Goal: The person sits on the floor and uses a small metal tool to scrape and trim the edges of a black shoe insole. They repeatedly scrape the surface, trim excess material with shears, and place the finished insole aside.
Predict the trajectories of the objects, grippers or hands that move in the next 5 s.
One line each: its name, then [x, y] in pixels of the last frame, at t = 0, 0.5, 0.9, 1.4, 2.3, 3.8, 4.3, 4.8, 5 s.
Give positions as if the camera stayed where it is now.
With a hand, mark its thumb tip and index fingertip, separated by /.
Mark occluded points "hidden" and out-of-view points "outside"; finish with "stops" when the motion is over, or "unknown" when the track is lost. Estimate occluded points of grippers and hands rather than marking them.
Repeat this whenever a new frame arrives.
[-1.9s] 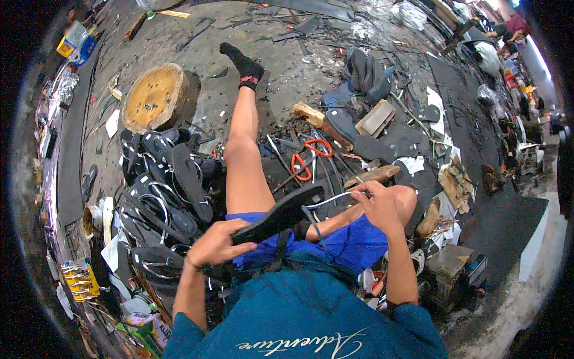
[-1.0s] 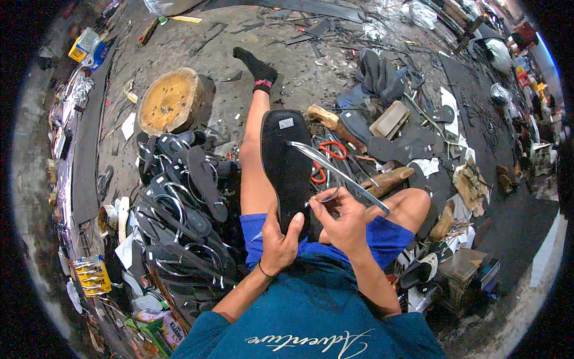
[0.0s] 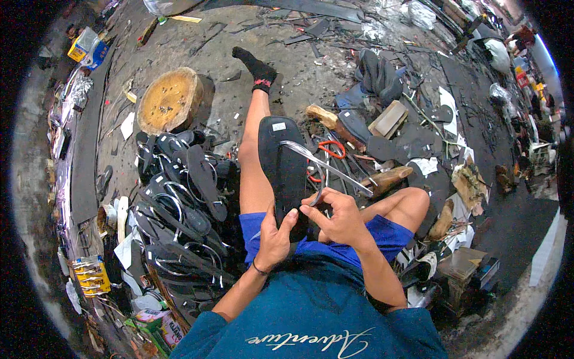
black flip-flop sole: [284, 172] [287, 174] [291, 199] [295, 223] [289, 189] [215, 180] [173, 156] hidden hidden
black flip-flop sole: [354, 127] [354, 127] [354, 127] [354, 127] [354, 127] [354, 127] [356, 125] [261, 216] [267, 215]
silver flip-flop strap: [316, 162] [310, 185] [328, 202] [310, 235] [311, 190] [207, 163] hidden hidden hidden
left hand: [295, 211]/[290, 191] [295, 210]/[294, 195] [269, 222]/[264, 206] [296, 229]/[291, 211] [281, 201]/[273, 186] [226, 197]/[174, 171] [195, 234]/[150, 214] [259, 216]/[228, 199] [262, 212]/[234, 190]
right hand: [304, 209]/[308, 201] [299, 209]/[302, 199] [367, 178]/[364, 171] [309, 223]/[311, 215] [328, 213]/[354, 182] [323, 180]/[330, 158] [362, 143]/[368, 133] [305, 178]/[306, 169] [306, 177]/[307, 176]

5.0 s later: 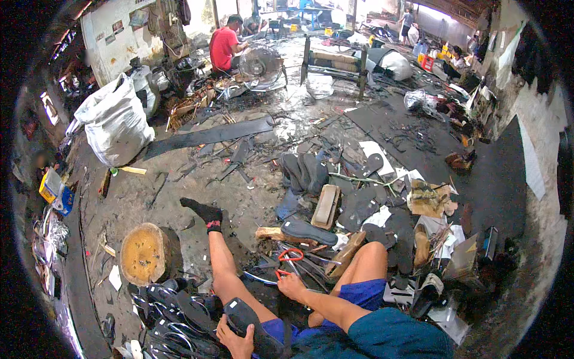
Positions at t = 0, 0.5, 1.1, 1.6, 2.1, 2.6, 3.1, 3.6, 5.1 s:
silver flip-flop strap: [262, 279] [265, 301] [268, 310] [267, 313] [248, 298] [255, 295] [247, 299] [279, 280] [263, 297]
left hand: [253, 326]/[224, 317] [229, 279]/[222, 267] [242, 290]/[235, 282] [249, 290]/[243, 280] [246, 297]/[242, 293] [253, 301]/[245, 290] [220, 295]/[217, 292] [236, 301]/[223, 294] [260, 299]/[254, 293]
right hand: [283, 285]/[284, 283] [284, 314]/[282, 310] [279, 315]/[273, 305] [271, 310]/[266, 304] [256, 299]/[251, 291] [264, 299]/[261, 291] [269, 304]/[268, 297] [298, 262]/[294, 259] [269, 301]/[265, 293]

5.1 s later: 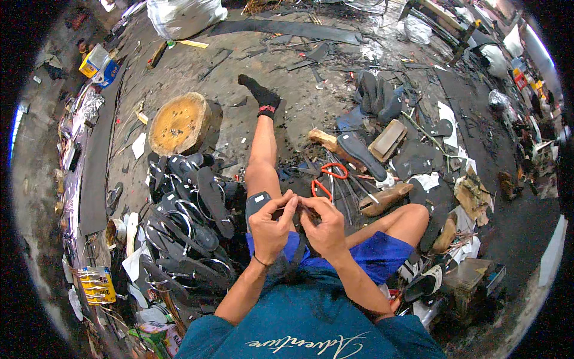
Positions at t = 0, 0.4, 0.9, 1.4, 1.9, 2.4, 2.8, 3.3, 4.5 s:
black flip-flop sole: [266, 229] [273, 237] [274, 231] [282, 234] [285, 234] [288, 234] [294, 238] [287, 212] [290, 187]
silver flip-flop strap: [298, 201] [293, 204] [291, 220] [295, 228] [298, 229] [300, 227] [306, 229] [312, 192] [321, 177]
left hand: [294, 202]/[290, 193] [277, 214]/[263, 194] [278, 225]/[269, 215] [280, 233]/[274, 224] [287, 234]/[283, 223] [288, 235]/[282, 225] [294, 239]/[288, 228] [290, 238]/[279, 218] [294, 222]/[285, 200]
right hand: [302, 209]/[302, 197] [298, 208]/[298, 204] [287, 219]/[291, 216] [287, 222]/[294, 221] [298, 231]/[302, 229] [300, 232]/[305, 230] [299, 233]/[303, 230] [325, 202]/[330, 200] [302, 226]/[308, 224]

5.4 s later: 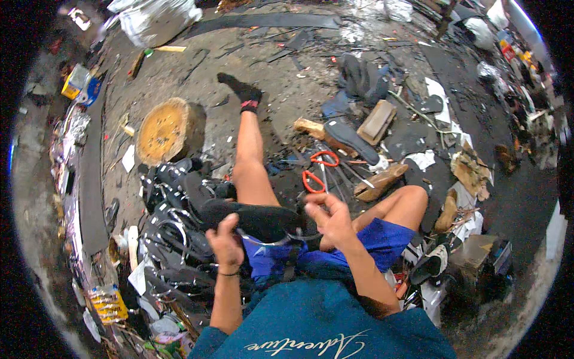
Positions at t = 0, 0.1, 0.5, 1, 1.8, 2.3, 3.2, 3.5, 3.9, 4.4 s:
black flip-flop sole: [256, 221] [271, 232] [274, 237] [284, 241] [305, 229] [286, 195] hidden hidden hidden hidden
black flip-flop sole: [351, 142] [351, 142] [351, 142] [351, 142] [351, 142] [351, 142] [309, 152] [275, 218] [285, 223] [280, 221]
silver flip-flop strap: [287, 238] [287, 243] [288, 254] [295, 268] [315, 203] [281, 170] hidden hidden hidden hidden
left hand: [237, 218]/[231, 209] [262, 227]/[257, 219] [277, 240]/[272, 226] [281, 244]/[274, 222] [288, 244]/[292, 242] [285, 207]/[282, 193] [220, 222]/[197, 206] [270, 207]/[259, 194] [285, 226]/[272, 195] [280, 222]/[267, 194]
right hand: [312, 206]/[312, 198] [292, 226]/[293, 220] [290, 232]/[290, 224] [293, 231]/[293, 219] [320, 193]/[317, 185] [305, 219]/[292, 211] [313, 180]/[321, 160] [283, 223]/[288, 201] [292, 213]/[294, 206] [284, 210]/[289, 206]

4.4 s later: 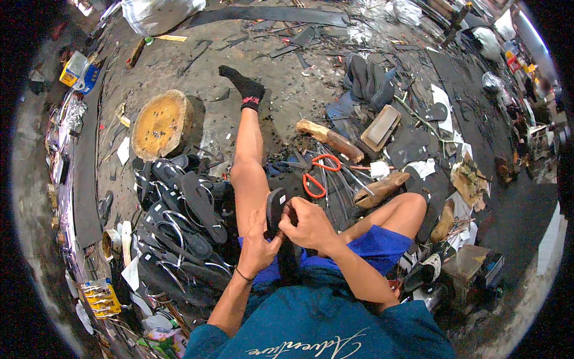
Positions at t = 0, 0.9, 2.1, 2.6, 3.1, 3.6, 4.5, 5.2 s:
black flip-flop sole: [281, 229] [255, 231] [255, 231] [270, 233] [274, 238] [273, 238] [284, 241] [291, 243]
silver flip-flop strap: hidden [306, 211] [288, 198] [280, 217] [287, 228] [282, 233] [304, 239] [304, 241]
left hand: [280, 230]/[268, 201] [284, 190]/[278, 176] [285, 202]/[275, 186] [257, 223]/[242, 205] [275, 238]/[265, 220] [271, 239]/[266, 227] [286, 248]/[280, 235] [290, 252]/[284, 239]
right hand: [285, 217]/[290, 213] [311, 217]/[308, 215] [292, 199]/[289, 188] [273, 218]/[278, 212] [282, 230]/[289, 224] [279, 237]/[285, 234] [298, 239]/[297, 243] [304, 248]/[305, 243]

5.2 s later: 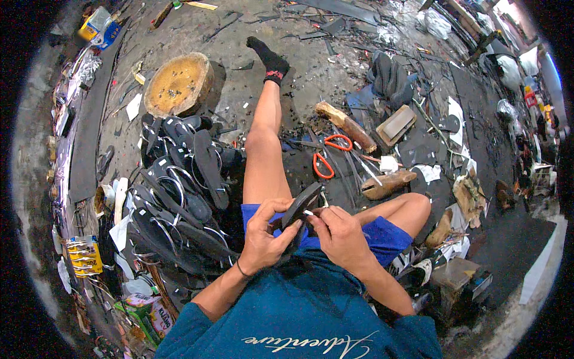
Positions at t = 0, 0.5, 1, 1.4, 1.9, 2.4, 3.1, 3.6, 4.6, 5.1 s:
black flip-flop sole: [300, 214] [302, 212] [298, 206] [295, 198] [284, 186] [277, 187] [264, 216] [264, 216] [272, 212] [278, 218]
silver flip-flop strap: [314, 214] [317, 215] [318, 199] [347, 218] [338, 204] [289, 181] [287, 182] [291, 188] [288, 206] [289, 213]
left hand: [297, 223]/[294, 208] [299, 224]/[297, 208] [295, 216]/[292, 201] [289, 208]/[288, 192] [286, 194]/[279, 180] [276, 190]/[274, 176] [283, 187]/[281, 173] [284, 187]/[285, 178] [273, 208]/[265, 191] [275, 219]/[273, 204]
right hand: [313, 221]/[314, 216] [314, 218]/[310, 220] [308, 218]/[305, 202] [304, 207]/[306, 195] [299, 195]/[306, 193] [286, 190]/[291, 189] [294, 197]/[291, 180] [296, 203]/[296, 187] [284, 205]/[288, 200] [284, 214]/[291, 212]

